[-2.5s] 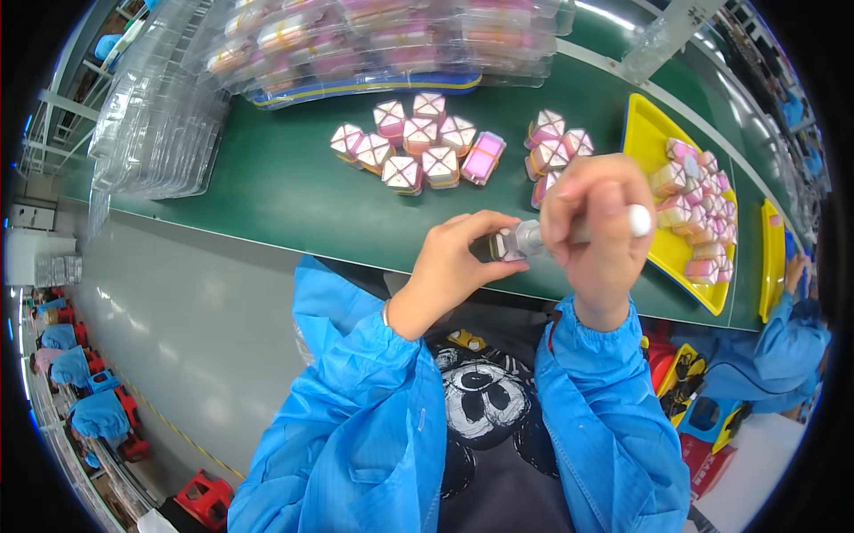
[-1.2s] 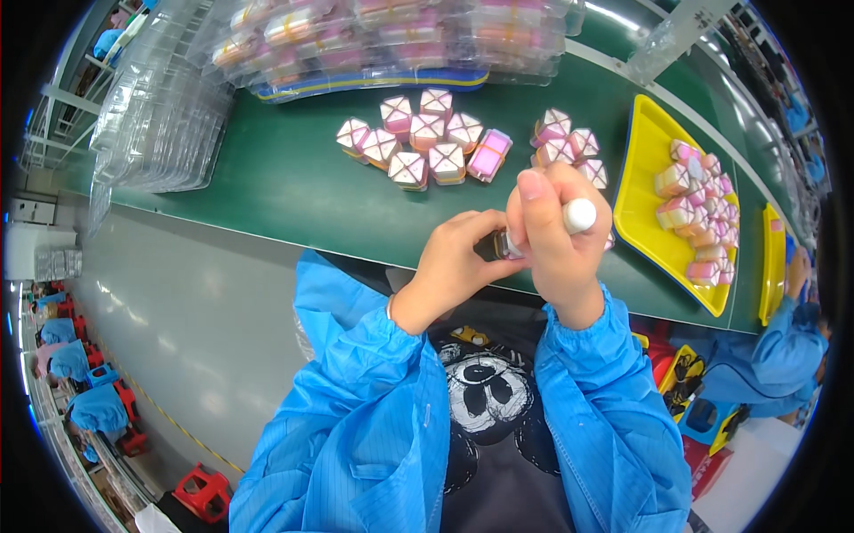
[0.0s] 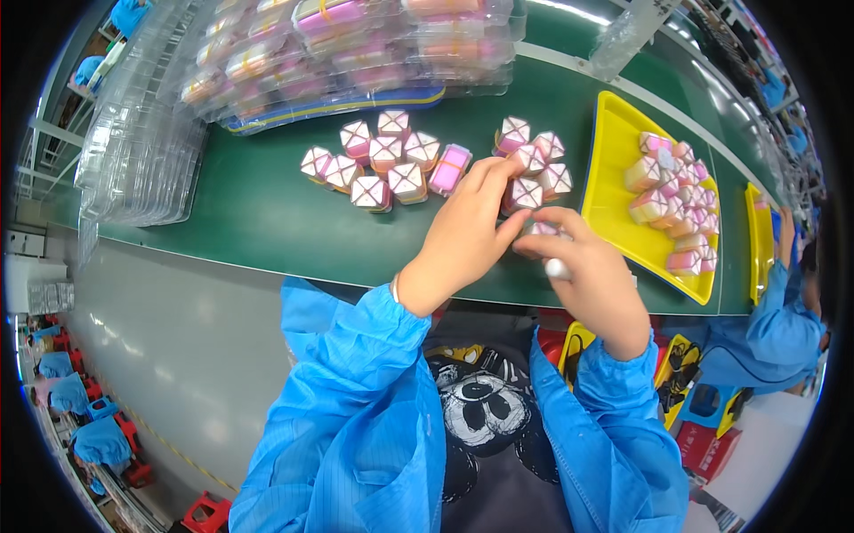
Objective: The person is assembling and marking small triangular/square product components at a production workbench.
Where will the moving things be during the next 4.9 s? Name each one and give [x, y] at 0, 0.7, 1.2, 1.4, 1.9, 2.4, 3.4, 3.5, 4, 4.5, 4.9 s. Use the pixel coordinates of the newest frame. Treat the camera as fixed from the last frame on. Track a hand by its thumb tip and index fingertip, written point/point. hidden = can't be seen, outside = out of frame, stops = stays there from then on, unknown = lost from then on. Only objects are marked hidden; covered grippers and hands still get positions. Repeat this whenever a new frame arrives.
white-handled pressing tool: [556, 268] [532, 237] [497, 215] [499, 209] [490, 215] [563, 217] [514, 260] [529, 267] [585, 259] [479, 228] [475, 237]
banded pink-white wedge bundle: [523, 195] [456, 245] [454, 249] [454, 248] [453, 250] [445, 256] [507, 228] [506, 229] [498, 219] stops
banded pink-white wedge bundle: [554, 180] [554, 180] [554, 180] [554, 180] [554, 180] [555, 180] [557, 179] [558, 179] [437, 250] [441, 257] [439, 259]
left hand: [519, 211]/[516, 166] [465, 266]/[459, 221] [466, 267]/[457, 225] [467, 266]/[456, 223] [466, 268]/[457, 225] [436, 237]/[462, 216] [550, 194]/[554, 158] [550, 193]/[553, 155] [456, 264]/[427, 222] [469, 258]/[438, 244] [467, 261]/[432, 247]
right hand: [547, 270]/[525, 244] [580, 195]/[530, 208] [439, 180]/[460, 225] [444, 172]/[465, 220] [428, 183]/[455, 224] [512, 203]/[514, 210] [512, 265]/[488, 226] [510, 266]/[495, 229] [623, 213]/[576, 198] [424, 196]/[405, 210] [419, 207]/[429, 244]

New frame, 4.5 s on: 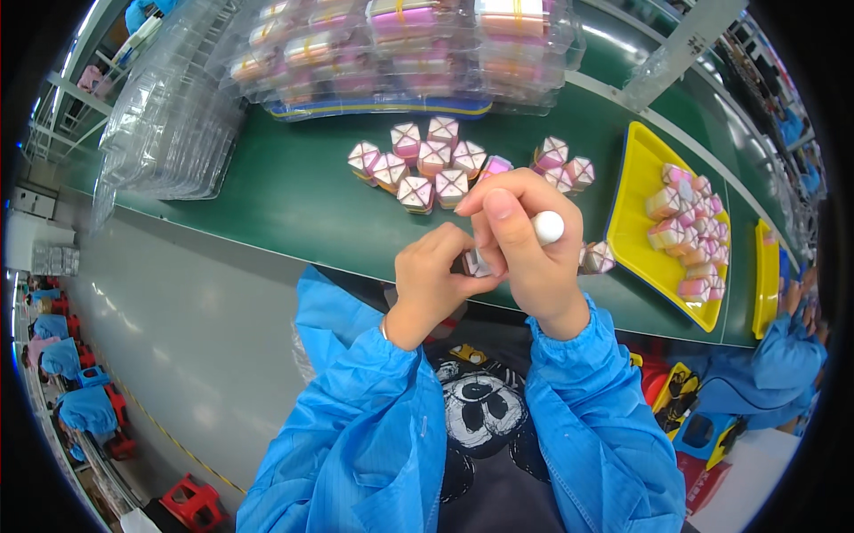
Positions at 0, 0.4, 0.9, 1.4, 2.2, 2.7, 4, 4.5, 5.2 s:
white-handled pressing tool: [534, 235] [527, 243] [518, 244] [515, 232] [548, 244] [570, 300] [640, 279] [508, 238] [502, 232]
banded pink-white wedge bundle: [476, 263] [473, 265] [465, 266] [472, 269] [497, 272] [538, 265] [548, 256] stops
banded pink-white wedge bundle: [556, 180] [556, 180] [556, 180] [556, 180] [556, 180] [556, 180] [466, 255] [466, 259] [463, 263]
left hand: [499, 267]/[473, 250] [496, 269]/[466, 252] [496, 270]/[467, 253] [495, 273]/[479, 250] [431, 230]/[484, 211] [519, 170]/[519, 146] [462, 268]/[462, 228] [471, 279]/[464, 238] [468, 279]/[461, 241]
right hand: [491, 199]/[466, 211] [483, 209]/[482, 246] [469, 212]/[483, 250] [462, 205]/[477, 244] [504, 253]/[502, 242] [562, 299]/[533, 271] [690, 246]/[658, 228] [485, 209]/[451, 206] [449, 208]/[455, 231]

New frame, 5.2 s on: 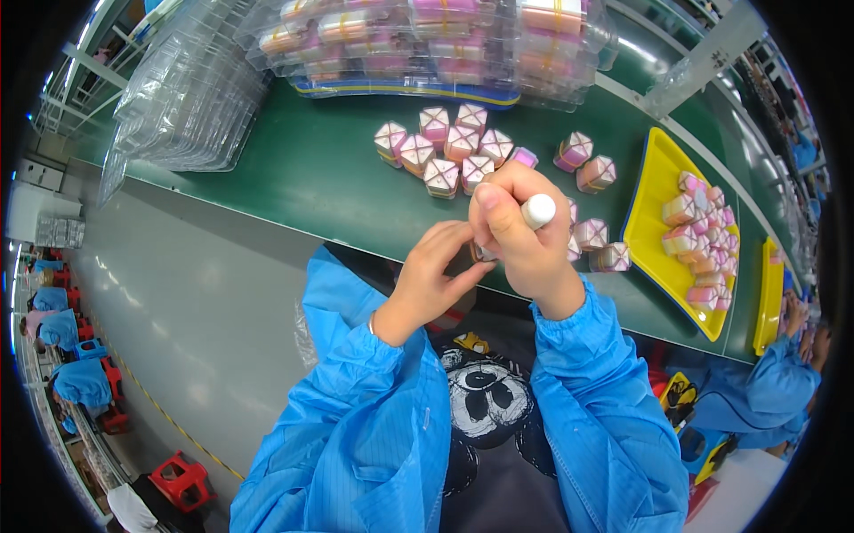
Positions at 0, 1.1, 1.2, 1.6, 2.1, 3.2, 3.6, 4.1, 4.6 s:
white-handled pressing tool: [531, 217] [585, 236] [586, 246] [540, 266] [654, 303] [515, 222] [534, 205] [543, 226] [619, 291]
banded pink-white wedge bundle: [482, 251] [523, 250] [530, 245] [539, 228] hidden hidden hidden hidden [535, 234]
banded pink-white wedge bundle: [596, 175] [596, 175] [596, 175] [596, 175] [588, 196] [473, 252] [475, 250] [484, 252] [567, 282]
left hand: [485, 267]/[482, 229] [460, 198]/[474, 175] [468, 177]/[463, 162] [573, 176]/[594, 134] [582, 216]/[598, 164] [495, 255]/[470, 237] [495, 266]/[477, 232] [412, 212]/[484, 194] [555, 165]/[552, 120]
right hand: [481, 188]/[484, 213] [537, 248]/[531, 225] [544, 258]/[537, 228] [534, 269]/[519, 241] [605, 288]/[598, 249] [464, 196]/[483, 231] [509, 174]/[509, 211] [500, 232]/[510, 224] [590, 300]/[578, 268]

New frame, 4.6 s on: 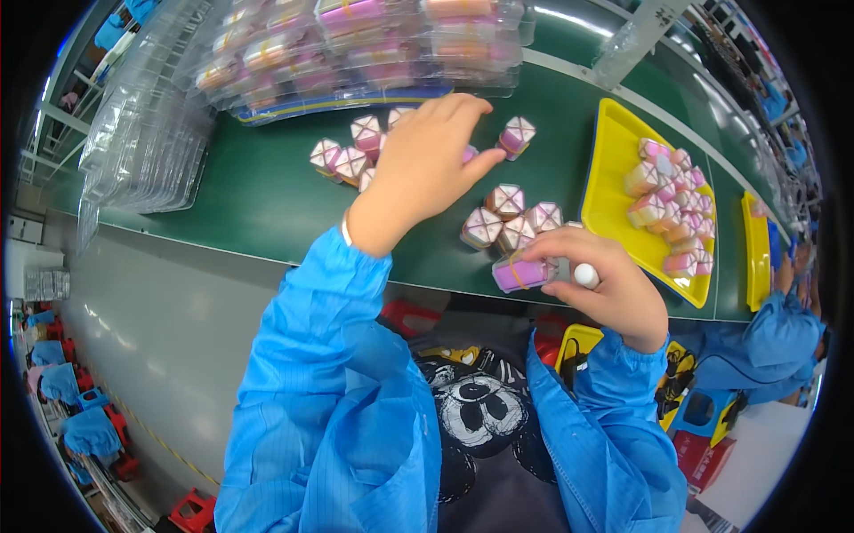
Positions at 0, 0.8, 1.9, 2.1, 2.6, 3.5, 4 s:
white-handled pressing tool: [579, 274] [592, 229] [443, 206] [442, 200] [567, 175] [568, 186] [610, 212]
banded pink-white wedge bundle: [522, 273] [541, 258] stops
banded pink-white wedge bundle: [515, 137] [417, 231] [427, 246] [427, 246] [425, 250] [553, 185] [562, 182]
left hand: [496, 155]/[486, 109] [440, 246]/[412, 214] [447, 251]/[420, 233] [447, 251]/[420, 232] [402, 229]/[421, 214] [469, 188]/[458, 139] [455, 193]/[457, 135]
right hand: [550, 288]/[530, 258] [641, 185]/[591, 177] [376, 191]/[418, 221] [374, 189]/[421, 220] [507, 155]/[503, 171] [566, 192]/[552, 169] [573, 199]/[568, 171]

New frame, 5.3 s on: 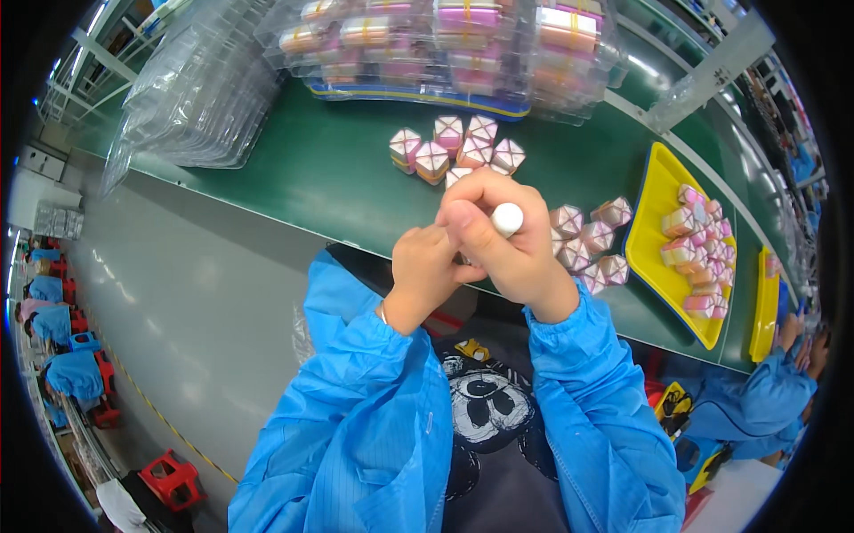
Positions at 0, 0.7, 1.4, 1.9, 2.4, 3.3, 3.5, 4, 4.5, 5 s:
white-handled pressing tool: [502, 223] [495, 214] [573, 194] [630, 200] [625, 186] [534, 214] [525, 220] [547, 211] [535, 201] [573, 182]
banded pink-white wedge bundle: hidden [466, 257] [491, 247] [588, 190] stops
banded pink-white wedge bundle: [496, 183] [496, 183] [496, 183] [490, 181] [494, 212] [487, 252] [484, 254] [492, 247] [492, 242] [546, 184]
left hand: [494, 259]/[471, 236] [487, 259]/[466, 243] [413, 202]/[483, 209] [486, 195]/[475, 160] [494, 227]/[487, 196] [503, 267]/[485, 234] [501, 266]/[484, 237] [503, 264]/[487, 224] [418, 197]/[479, 196] [475, 205]/[456, 165]
right hand: [453, 210]/[447, 217] [444, 199]/[473, 234] [532, 192]/[534, 202] [592, 209]/[589, 171] [606, 178]/[600, 150] [486, 196]/[496, 219] [473, 197]/[495, 228] [513, 191]/[522, 211] [499, 204]/[517, 221] [558, 197]/[549, 167]

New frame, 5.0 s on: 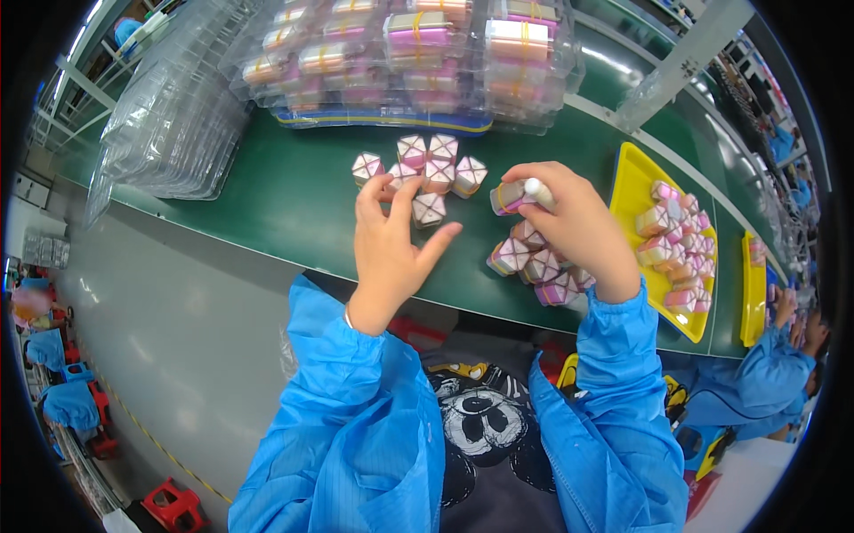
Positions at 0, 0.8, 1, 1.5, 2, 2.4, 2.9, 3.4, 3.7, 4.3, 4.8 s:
white-handled pressing tool: [538, 193] [495, 225] [491, 234] [484, 233] [508, 233] [539, 192] [535, 210] [551, 216] [634, 242] [487, 234] [480, 225]
banded pink-white wedge bundle: [428, 209] [456, 260] [452, 263] [450, 265] [456, 258] [434, 260] [478, 225] [489, 217] [489, 217] hidden hidden
banded pink-white wedge bundle: [468, 176] [468, 176] [468, 176] [468, 176] [468, 176] [468, 176] [468, 176] [464, 176] [442, 253] [452, 261] [450, 268]
left hand: [442, 224]/[419, 185] [472, 274]/[454, 245] [472, 273]/[451, 250] [473, 274]/[449, 253] [473, 275]/[456, 244] [370, 228]/[436, 223] [418, 205]/[403, 186] [469, 193]/[468, 157] [454, 266]/[443, 229] [465, 277]/[452, 245] [466, 277]/[447, 256]
right hand: [524, 209]/[512, 180] [457, 208]/[438, 211] [439, 224]/[432, 231] [431, 222]/[451, 245] [512, 198]/[508, 218] [485, 192]/[497, 202] [497, 231]/[496, 203] [529, 221]/[518, 190] [580, 215]/[558, 186] [454, 217]/[434, 219] [429, 215]/[449, 237]

